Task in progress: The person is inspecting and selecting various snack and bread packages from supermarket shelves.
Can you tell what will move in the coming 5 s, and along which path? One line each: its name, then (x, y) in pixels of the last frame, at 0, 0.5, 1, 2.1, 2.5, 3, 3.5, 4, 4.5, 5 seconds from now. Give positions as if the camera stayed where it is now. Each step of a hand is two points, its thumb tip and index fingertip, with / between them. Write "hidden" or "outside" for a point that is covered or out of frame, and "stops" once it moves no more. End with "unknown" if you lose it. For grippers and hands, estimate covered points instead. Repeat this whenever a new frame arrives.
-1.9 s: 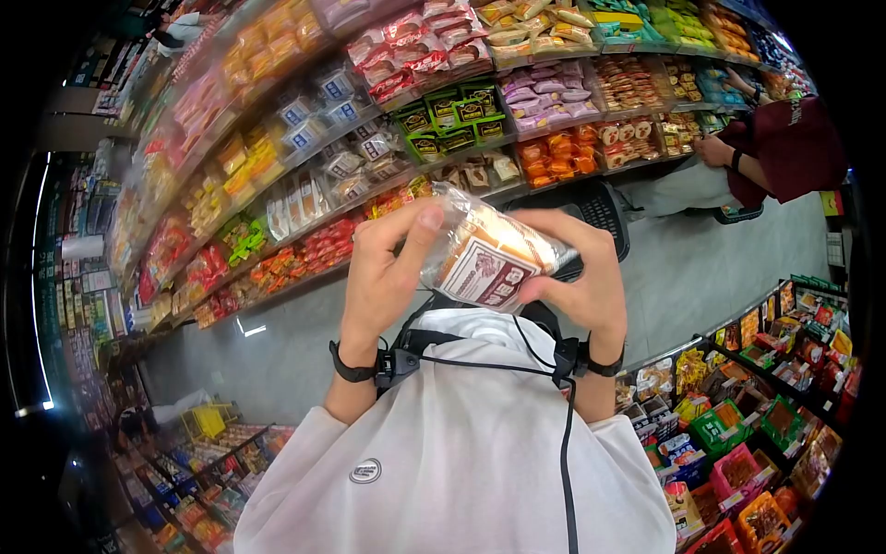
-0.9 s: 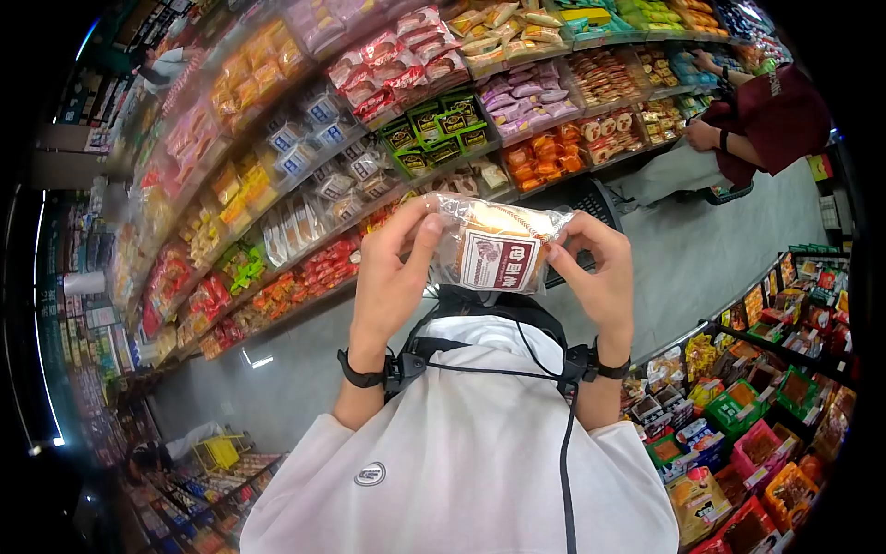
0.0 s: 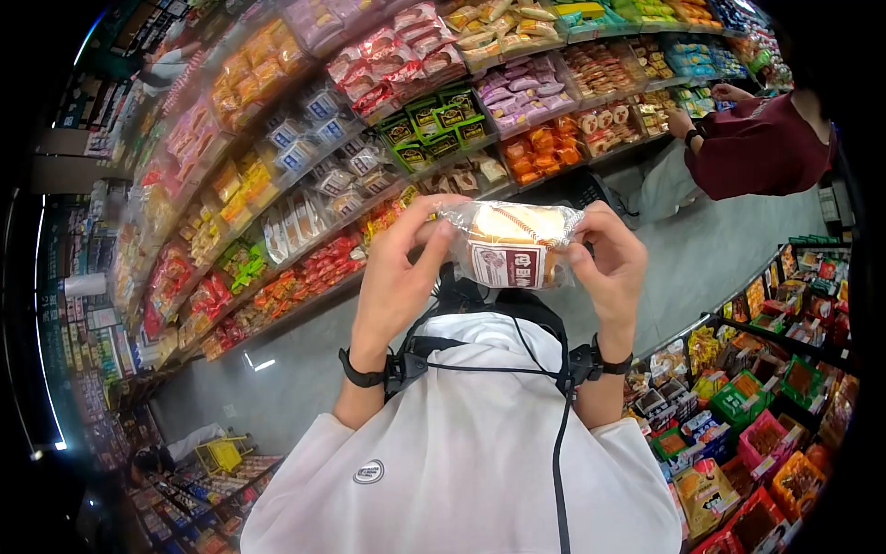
maroon-label bread package: (512, 245) (511, 243) (524, 244) (508, 259) (515, 277) (574, 222) (525, 236) (525, 236) (525, 236) hidden
left hand: (449, 225)/(462, 204) (455, 228)/(462, 201) (485, 223)/(489, 192) (473, 222)/(472, 184) (493, 231)/(495, 192) (449, 208)/(458, 186) (325, 191)/(317, 191) (274, 166)/(270, 159) (289, 154)/(281, 144) (297, 153)/(286, 142)
right hand: (564, 248)/(566, 227) (575, 238)/(584, 221) (599, 244)/(621, 239) (565, 260)/(569, 264) (576, 277)/(583, 292) (610, 209)/(605, 235) (548, 336)/(539, 340) (571, 274)/(561, 275) (522, 333)/(515, 336) (533, 267)/(527, 273)

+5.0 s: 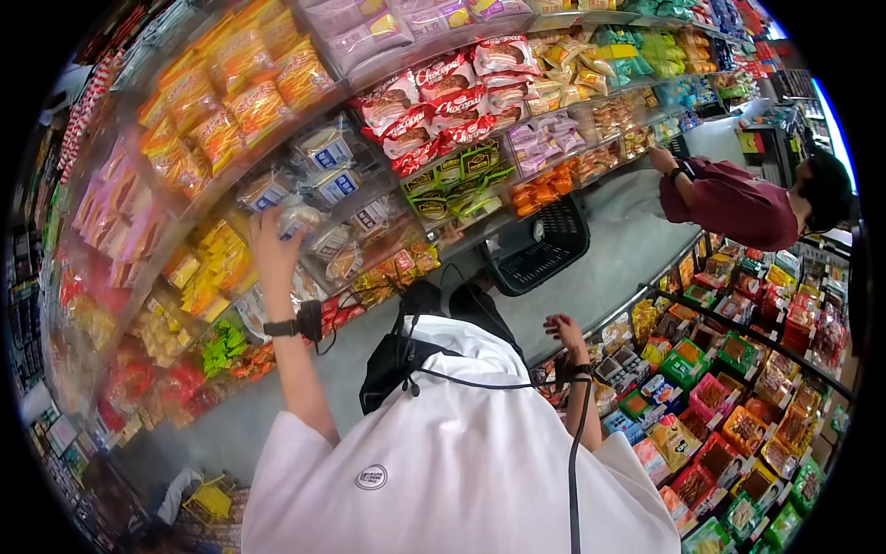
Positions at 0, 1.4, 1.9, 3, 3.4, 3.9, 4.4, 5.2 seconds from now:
blue-label bread package: (296, 220) (598, 315) (639, 376) (596, 438) (517, 470) (462, 487) (462, 478) (502, 460)
left hand: (301, 229)/(280, 212) (582, 374)/(587, 280) (618, 409)/(640, 356) (570, 463)/(552, 463) (488, 493)/(477, 487) (441, 504)/(431, 494) (445, 493)/(431, 473) (487, 479)/(467, 456)
right hand: (554, 316)/(545, 318) (622, 347)/(637, 274) (674, 417)/(674, 347) (629, 478)/(635, 419) (546, 521)/(545, 461) (487, 542)/(480, 484) (487, 533)/(478, 473) (529, 509)/(519, 448)

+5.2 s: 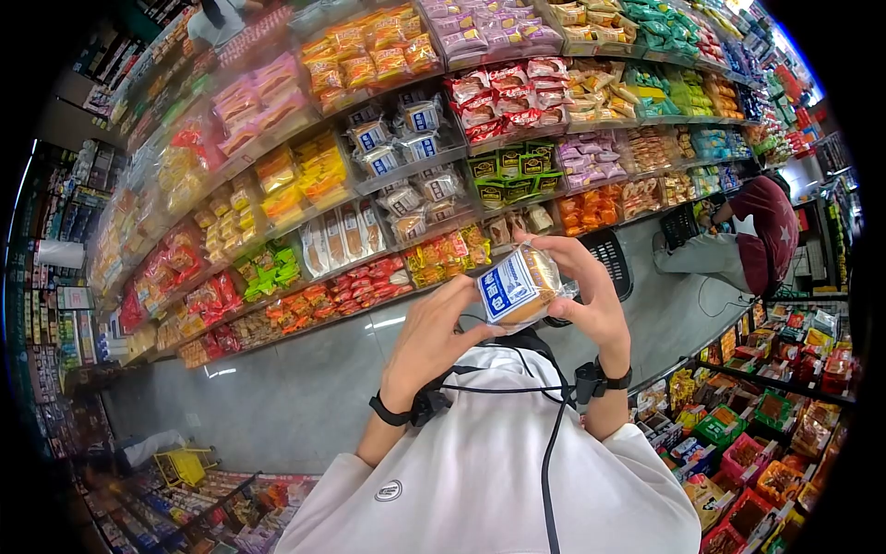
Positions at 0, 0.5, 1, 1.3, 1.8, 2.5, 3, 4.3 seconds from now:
blue-label bread package: (518, 287) (515, 295) (509, 305) (498, 303) (492, 308) (565, 255) (569, 278) (569, 278)
left hand: (499, 336)/(483, 295) (505, 347)/(488, 299) (486, 358)/(471, 333) (464, 360)/(459, 346) (449, 368)/(434, 354) (490, 312)/(492, 287) (507, 283)/(513, 281) (387, 171)/(386, 164)
right hand: (544, 315)/(534, 238) (560, 329)/(546, 252) (548, 349)/(535, 273) (521, 357)/(516, 275) (505, 361)/(497, 283) (612, 282)/(620, 230) (585, 348)/(586, 354) (566, 328)/(559, 331)

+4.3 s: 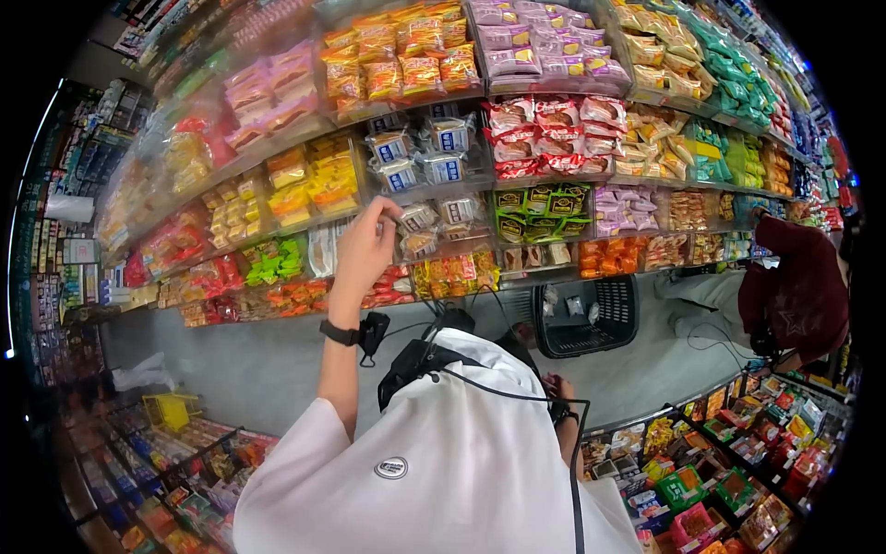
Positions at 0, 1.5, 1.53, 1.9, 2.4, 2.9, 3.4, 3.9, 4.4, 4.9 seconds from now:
blue-label bread package: hidden (481, 198) (491, 210) (527, 302) (546, 332) (627, 320) (556, 322) stops
maroon-label bread package: (418, 244) (418, 244) (418, 244) (418, 244) (418, 244) (418, 244) (418, 244) (418, 244) (420, 244) (458, 263)
left hand: (393, 222)/(393, 213) (497, 246)/(483, 186) (508, 262)/(497, 198) (558, 321)/(604, 330) (577, 329)/(593, 352) (555, 317)/(578, 325) (417, 266)/(414, 266) (406, 256)/(406, 248) (406, 249)/(407, 245) (441, 245)/(439, 241)
right hand: (556, 373)/(548, 373) (638, 339)/(633, 333) (644, 337)/(639, 329) (618, 395)/(660, 325) (617, 445)/(650, 374) (654, 358)/(656, 353) (562, 397)/(553, 395) (552, 402)/(543, 401) (547, 414)/(541, 410) (608, 352)/(607, 351)

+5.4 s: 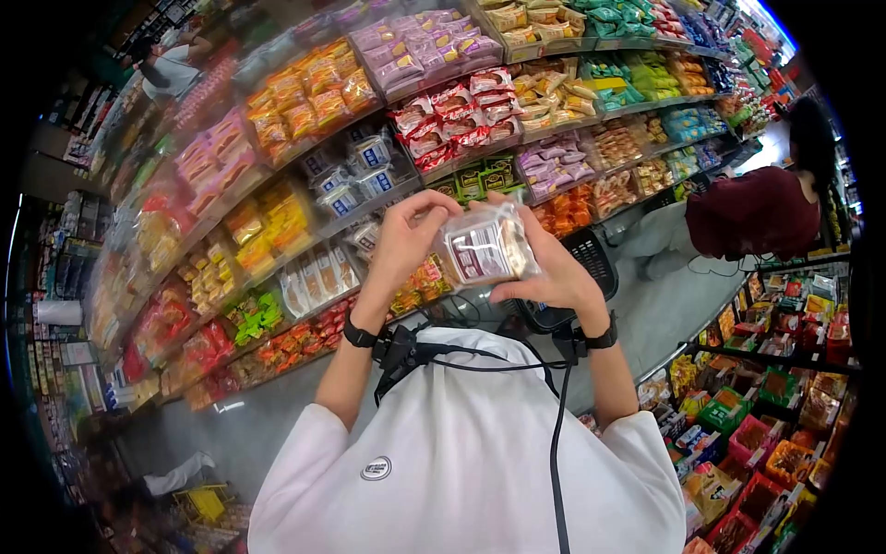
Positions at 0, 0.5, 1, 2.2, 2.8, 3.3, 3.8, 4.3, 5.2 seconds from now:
maroon-label bread package: (487, 247) (513, 259) (511, 275) (502, 257) (508, 249) (493, 243) (484, 244) (479, 245) (503, 235)
left hand: (443, 207)/(455, 212) (504, 295)/(483, 226) (502, 291)/(460, 213) (504, 264)/(475, 214) (509, 255)/(483, 205) (492, 252)/(464, 202) (490, 252)/(457, 209) (490, 251)/(458, 214) (466, 217)/(472, 189)
right hand: (492, 295)/(495, 196) (510, 306)/(515, 216) (507, 326)/(504, 219) (536, 319)/(544, 206) (542, 303)/(546, 227) (529, 294)/(529, 214) (522, 283)/(518, 222) (519, 273)/(512, 228) (534, 266)/(546, 218)

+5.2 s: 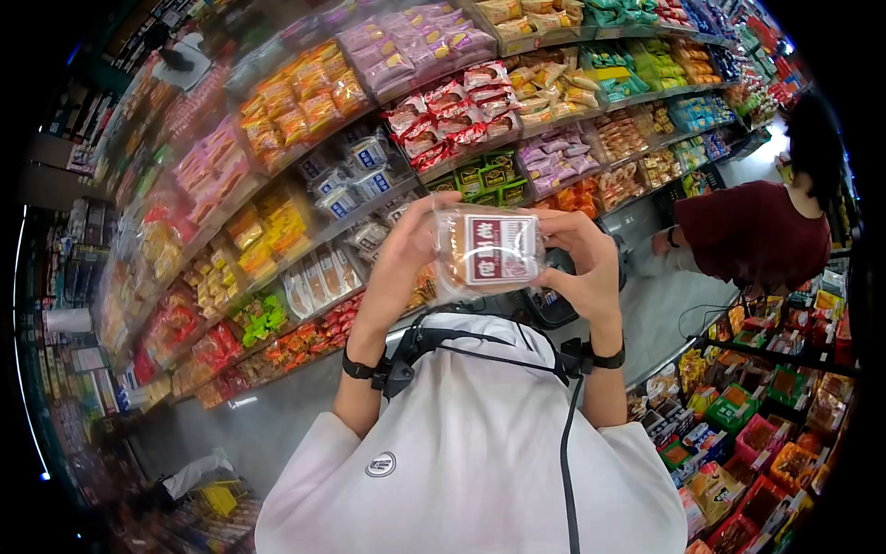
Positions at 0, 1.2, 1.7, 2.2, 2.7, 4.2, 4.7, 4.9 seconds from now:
maroon-label bread package: (487, 249) (505, 278) (506, 268) (507, 259) (506, 261) (461, 236) (472, 227) (477, 232)
left hand: (443, 236)/(455, 200) (453, 304)/(436, 255) (472, 329)/(444, 240) (482, 320)/(451, 228) (483, 322)/(457, 232) (394, 264)/(452, 254) (408, 220)/(444, 185) (430, 218)/(436, 169)
right hand: (521, 280)/(534, 229) (542, 299)/(544, 239) (542, 290)/(548, 231) (547, 285)/(550, 224) (541, 292)/(548, 227) (484, 284)/(504, 218) (491, 276)/(511, 220) (497, 277)/(515, 223)

